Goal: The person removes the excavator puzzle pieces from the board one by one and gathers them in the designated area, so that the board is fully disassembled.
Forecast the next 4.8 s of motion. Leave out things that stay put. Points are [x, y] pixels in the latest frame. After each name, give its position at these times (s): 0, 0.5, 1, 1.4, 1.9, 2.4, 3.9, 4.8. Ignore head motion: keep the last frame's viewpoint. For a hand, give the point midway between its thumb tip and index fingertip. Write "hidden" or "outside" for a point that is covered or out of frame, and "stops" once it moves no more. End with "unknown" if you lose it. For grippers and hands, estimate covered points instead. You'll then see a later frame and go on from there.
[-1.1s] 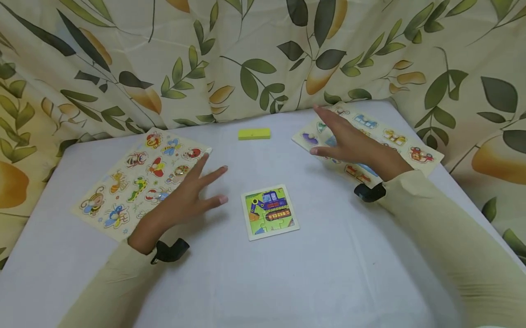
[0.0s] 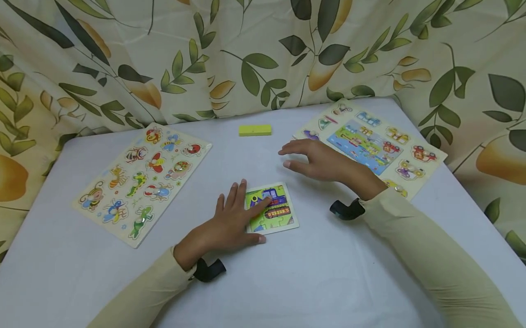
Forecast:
right hand: [292, 160] [282, 169] [267, 184] [260, 191] [257, 191] [257, 190] [257, 198] [256, 190]

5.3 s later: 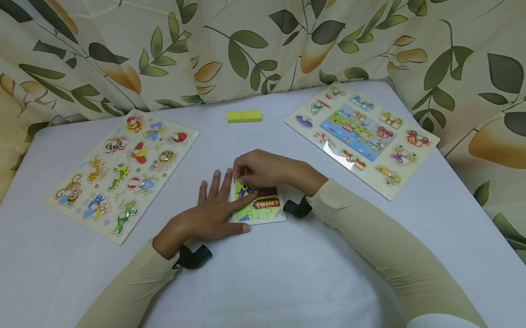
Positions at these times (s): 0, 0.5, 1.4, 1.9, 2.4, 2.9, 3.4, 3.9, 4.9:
green puzzle piece with excavator arm: [242, 187] [250, 176] [273, 169] [285, 172] [289, 173] [290, 174] [291, 174] [291, 173] hidden
right hand: [249, 181] [254, 169] [279, 162] [292, 166] [297, 168] [299, 167] [298, 166] [293, 162] [268, 170]

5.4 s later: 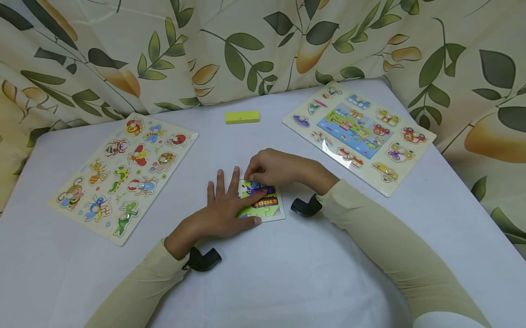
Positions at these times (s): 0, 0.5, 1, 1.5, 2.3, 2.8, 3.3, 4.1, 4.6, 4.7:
green puzzle piece with blue cab front: [254, 184] [254, 184] hidden hidden [252, 183] [253, 182] [256, 179] [274, 174] [293, 165] [297, 166]
right hand: [258, 180] [257, 182] [256, 183] [258, 184] [257, 178] [258, 177] [263, 174] [282, 168] [301, 160] [304, 161]

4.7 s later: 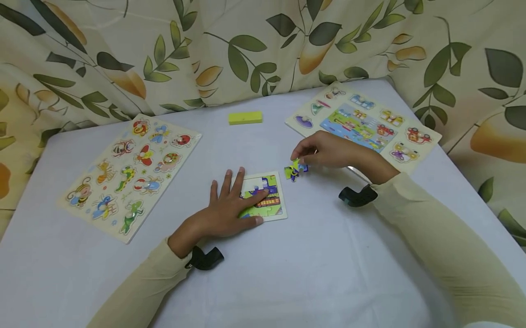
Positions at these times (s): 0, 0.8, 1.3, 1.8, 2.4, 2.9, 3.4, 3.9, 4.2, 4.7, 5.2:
right hand: [306, 161] [315, 163] [315, 164] [315, 162] [303, 160] [291, 160] [283, 164] [277, 172] [276, 177] [276, 179] [275, 182]

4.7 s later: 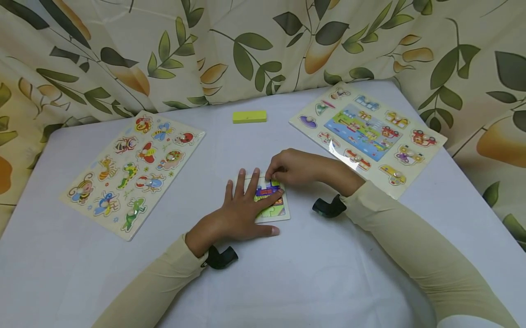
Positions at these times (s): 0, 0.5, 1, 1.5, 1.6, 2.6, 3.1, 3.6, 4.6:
green puzzle piece with blue cab rear: [275, 183] [275, 183] [275, 183] [275, 183] [275, 183] [271, 187] [270, 186] [272, 182] [282, 175]
right hand: [279, 180] [279, 182] [279, 182] [275, 180] [275, 179] [277, 183] [277, 182] [280, 178] [285, 167]

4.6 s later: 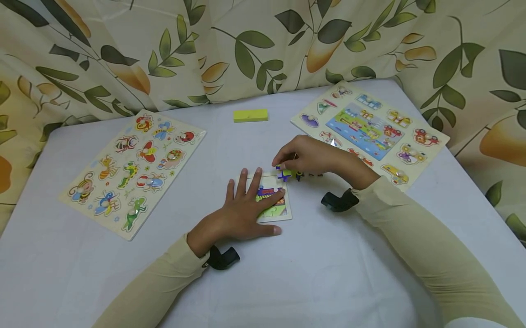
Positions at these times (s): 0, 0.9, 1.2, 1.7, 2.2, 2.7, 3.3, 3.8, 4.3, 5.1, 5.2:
green puzzle piece with blue cab rear: [284, 174] [307, 169] [318, 169] [331, 169] [333, 170] [333, 169] [333, 171] [333, 171] [333, 171] hidden hidden
right hand: [287, 167] [315, 161] [323, 162] [336, 163] [338, 164] [338, 163] [333, 158] [322, 155] [308, 157] [286, 161] [285, 161]

